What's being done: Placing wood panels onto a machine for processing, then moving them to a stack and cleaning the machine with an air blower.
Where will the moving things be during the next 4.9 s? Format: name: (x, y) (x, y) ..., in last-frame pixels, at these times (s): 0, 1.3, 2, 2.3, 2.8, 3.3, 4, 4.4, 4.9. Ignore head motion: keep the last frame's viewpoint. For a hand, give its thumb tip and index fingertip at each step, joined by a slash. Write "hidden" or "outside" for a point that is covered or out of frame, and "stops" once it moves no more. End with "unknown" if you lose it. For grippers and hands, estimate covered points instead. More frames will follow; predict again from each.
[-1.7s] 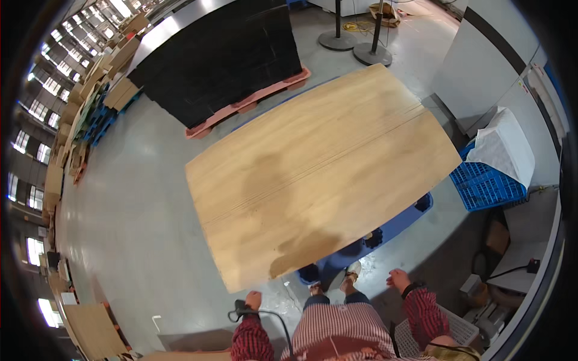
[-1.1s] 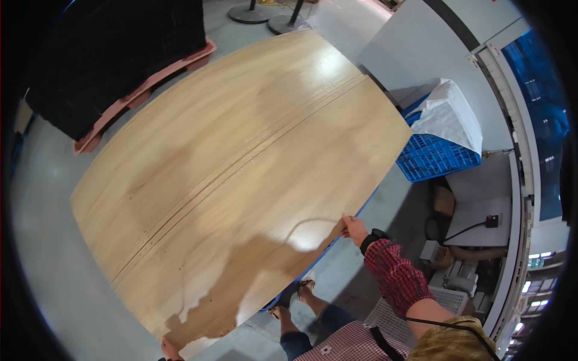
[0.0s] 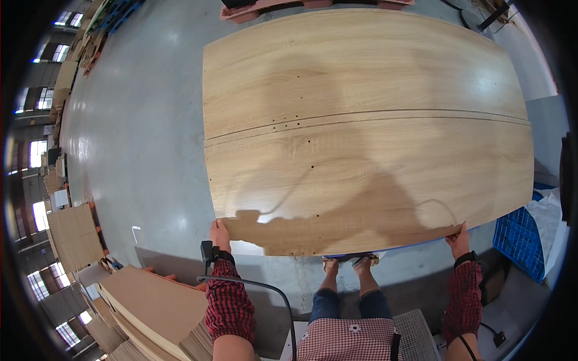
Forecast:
light wood panel with drilled holes: (370, 180) (540, 205) (542, 209) (548, 208) stops
left hand: (218, 220)/(218, 222) (485, 211)/(498, 185) (480, 204)/(495, 178) (478, 206)/(492, 180) (477, 206)/(491, 178) (442, 243)/(444, 236) unknown
right hand: (466, 222)/(454, 224) (457, 200)/(454, 196) (492, 203)/(488, 204) (522, 181)/(521, 181) (521, 199)/(526, 200) (456, 318)/(453, 312) unknown

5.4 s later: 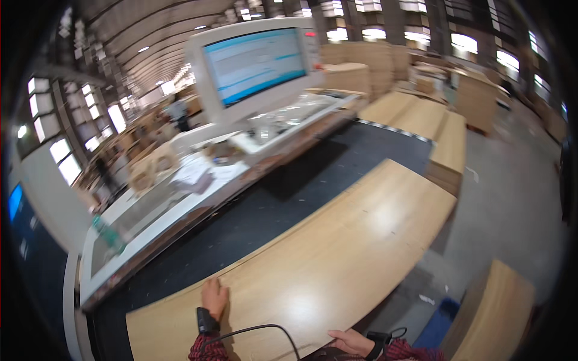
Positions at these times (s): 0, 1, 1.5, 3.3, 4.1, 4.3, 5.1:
light wood panel with drilled holes: (312, 280) (356, 265) (441, 282) (467, 336) (467, 336) (467, 336) hidden
left hand: (225, 288)/(216, 279) (236, 274)/(230, 288) (396, 248)/(378, 254) (446, 305)/(445, 303) (448, 231)/(445, 236) (447, 202)/(447, 205) (452, 164)/(453, 167)
right hand: (330, 331)/(322, 326) (368, 333)/(355, 331) (437, 340)/(428, 334) outside (471, 262)/(468, 265) (458, 285)/(456, 286) (452, 169)/(451, 171)

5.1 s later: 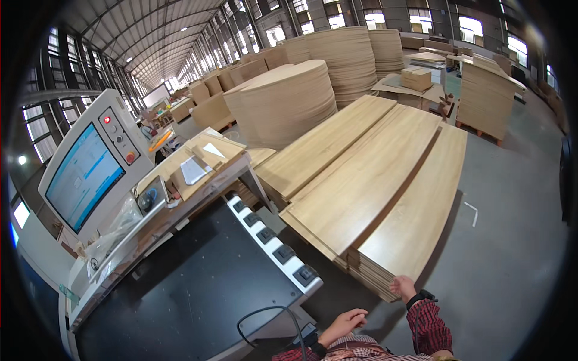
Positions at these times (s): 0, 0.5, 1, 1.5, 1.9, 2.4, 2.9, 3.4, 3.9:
light wood panel with edge groove: (372, 171) (372, 171) (365, 170) (367, 168) (361, 164) (334, 184) (263, 252) (200, 303) (139, 331)
left hand: (361, 315)/(366, 314) (329, 270)/(336, 268) (322, 245)/(327, 244) (333, 241)/(331, 245) (328, 225)/(333, 227) (265, 251)/(270, 251) (182, 338)/(187, 340) outside outside
right hand: (397, 279)/(394, 281) (364, 240)/(362, 246) (358, 233)/(354, 240) (370, 221)/(364, 228) (364, 216)/(357, 224) (347, 229)/(340, 213) (262, 321)/(247, 303) outside/(185, 358) outside

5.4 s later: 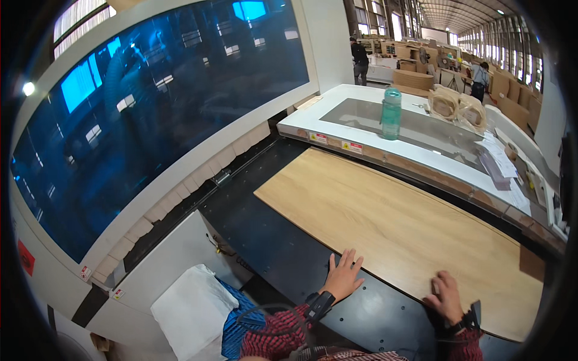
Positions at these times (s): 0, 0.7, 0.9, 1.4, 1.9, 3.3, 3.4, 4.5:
light wood panel with edge groove: (397, 230) (369, 203) (363, 201) (360, 198) (368, 198) (375, 201) (377, 201) hidden
left hand: (363, 278)/(360, 257) (342, 235)/(338, 214) unknown
right hand: (429, 300)/(437, 282) (438, 287)/(449, 270) (430, 276)/(441, 261) (424, 270)/(436, 255) (421, 274)/(438, 257) (420, 271)/(434, 260) (419, 270)/(433, 260) outside

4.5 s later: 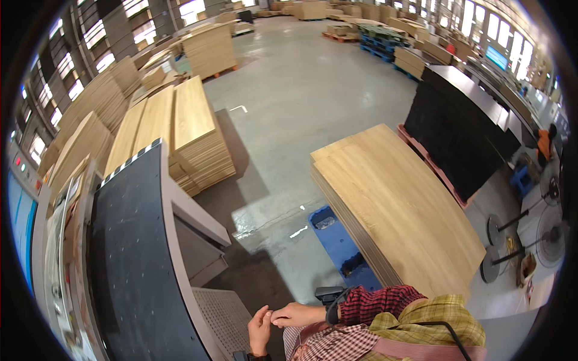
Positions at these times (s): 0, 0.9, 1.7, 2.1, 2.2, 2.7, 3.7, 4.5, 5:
light wood panel with drilled holes: (379, 212) (379, 212) (379, 212) (379, 212) (379, 212) (377, 216) (391, 161) (356, 119) (373, 125)
left hand: (267, 314)/(265, 307) (242, 187)/(245, 189) (227, 144)/(227, 148) (285, 108)/(285, 110) (299, 110)/(299, 113) (335, 130)/(333, 133) (365, 131)/(361, 134) (360, 122)/(355, 125) (365, 108)/(361, 109)
right hand: (278, 323)/(277, 323) (324, 234)/(320, 238) (318, 182)/(316, 185) (316, 177)/(315, 180) (316, 178)/(314, 182) (314, 193)/(307, 198) (330, 126)/(332, 128) (308, 92)/(309, 99) unknown

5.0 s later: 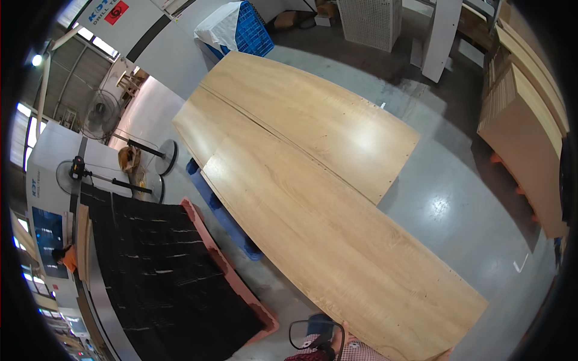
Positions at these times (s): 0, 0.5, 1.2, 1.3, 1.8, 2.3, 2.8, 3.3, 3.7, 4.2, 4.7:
light wood panel with drilled holes: (330, 248) (290, 222) (275, 192) (270, 187) (269, 183) (270, 189) (259, 185) (244, 169) stops
left hand: (347, 320)/(353, 322) (294, 279)/(294, 278) (249, 225)/(252, 221) (250, 225)/(253, 222) (260, 236)/(264, 236) (272, 250)/(278, 249) (286, 265)/(294, 269) (334, 258)/(330, 254) (411, 259)/(405, 253) (397, 178)/(390, 175) (403, 154)/(401, 148)

